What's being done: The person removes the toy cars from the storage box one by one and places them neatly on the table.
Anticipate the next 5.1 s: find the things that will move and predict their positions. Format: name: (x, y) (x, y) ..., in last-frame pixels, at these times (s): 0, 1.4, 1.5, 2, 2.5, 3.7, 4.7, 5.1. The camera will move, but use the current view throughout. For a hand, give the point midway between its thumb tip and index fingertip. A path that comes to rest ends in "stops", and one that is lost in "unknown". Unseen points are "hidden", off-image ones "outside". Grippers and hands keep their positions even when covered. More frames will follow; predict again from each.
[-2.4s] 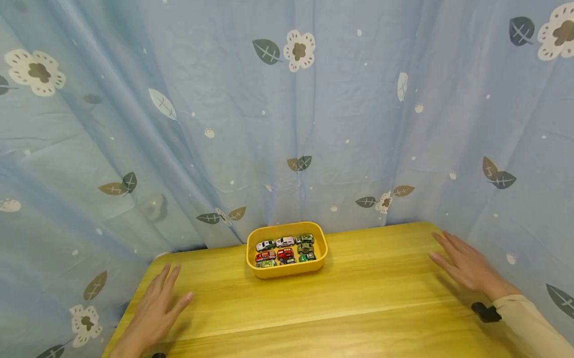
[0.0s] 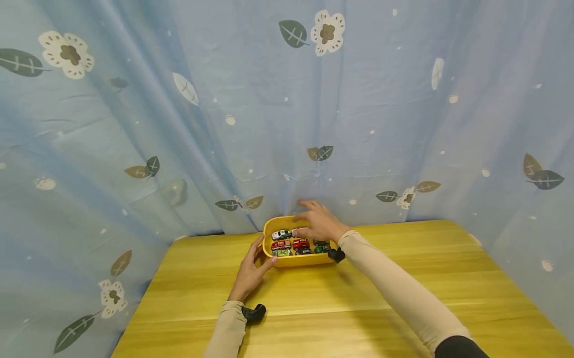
white and dark green toy car: (282, 235) (281, 234) (281, 235) (281, 235) (281, 235) (282, 224) (340, 210) (356, 222)
right hand: (290, 228) (281, 231) (281, 231) (281, 233) (281, 236) (284, 225) (342, 210) (358, 223)

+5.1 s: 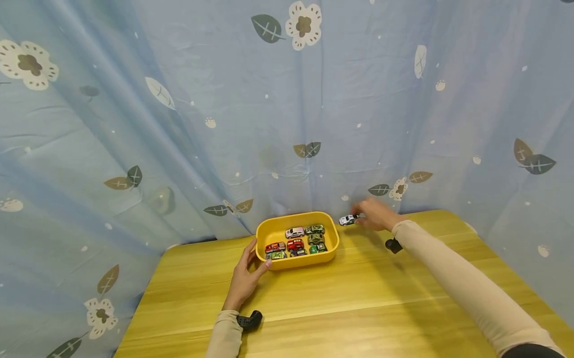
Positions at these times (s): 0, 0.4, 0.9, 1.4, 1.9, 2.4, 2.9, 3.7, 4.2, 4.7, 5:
right hand: (351, 220) (354, 228) (352, 230) (352, 231) (352, 229) (349, 228) (313, 218) (272, 239) (272, 245) stops

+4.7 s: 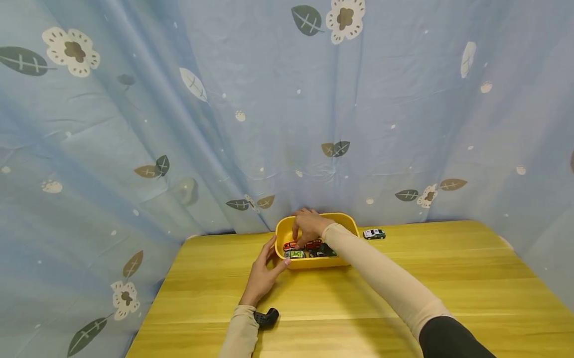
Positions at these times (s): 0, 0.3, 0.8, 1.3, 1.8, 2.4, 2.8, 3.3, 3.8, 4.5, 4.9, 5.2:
red toy race car: (293, 246) (292, 246) (293, 244) (292, 230) (308, 222) (359, 216) (378, 231) (383, 245) stops
right hand: (292, 246) (291, 246) (292, 246) (290, 230) (306, 220) (354, 216) (374, 230) (379, 243) (380, 244) (379, 242) (378, 243) (373, 230)

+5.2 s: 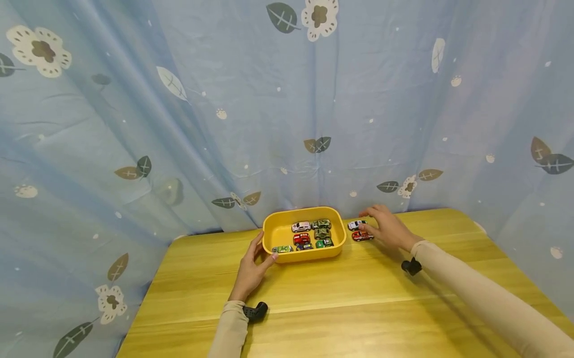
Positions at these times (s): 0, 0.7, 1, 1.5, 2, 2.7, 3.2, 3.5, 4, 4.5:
lime green and blue toy car: (283, 249) (283, 249) (283, 249) (283, 249) (283, 249) (281, 249) (281, 247) (279, 240) (307, 220) (343, 222)
right hand: (356, 222) (303, 225) (288, 237) (280, 248) (282, 251) (283, 252) (281, 251) (280, 241) (307, 222) (344, 225)

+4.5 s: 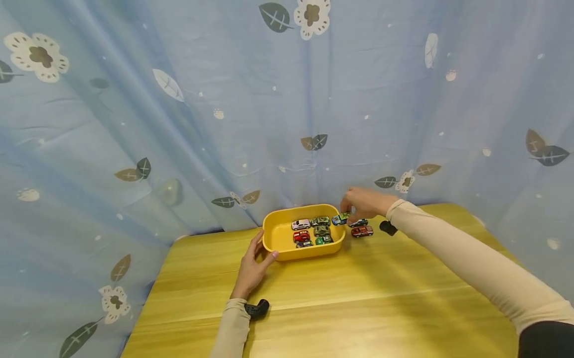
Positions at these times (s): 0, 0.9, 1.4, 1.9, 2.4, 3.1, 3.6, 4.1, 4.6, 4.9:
lime green and blue toy car: (341, 219) (366, 239) stops
right hand: (342, 221) (368, 241) (367, 244) (366, 244) (358, 233) (311, 212) (297, 216) (297, 222) (300, 226) (300, 227)

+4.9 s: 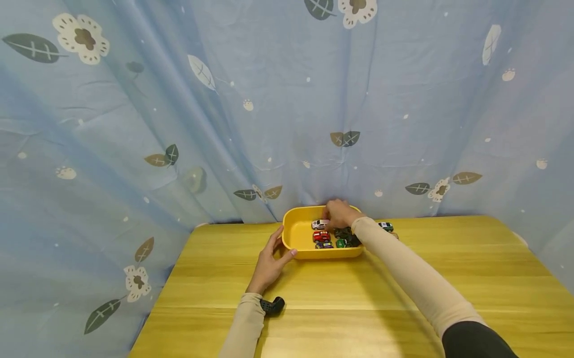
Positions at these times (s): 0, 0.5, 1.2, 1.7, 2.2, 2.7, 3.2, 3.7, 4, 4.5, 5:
white and pink toy car: (321, 225) (321, 224) (325, 208) (355, 205) (394, 213) (415, 221) (414, 225) stops
right hand: (321, 227) (321, 226) (325, 211) (354, 206) (394, 215) (415, 223) (413, 226) (412, 225) (411, 224) (413, 222) (396, 208)

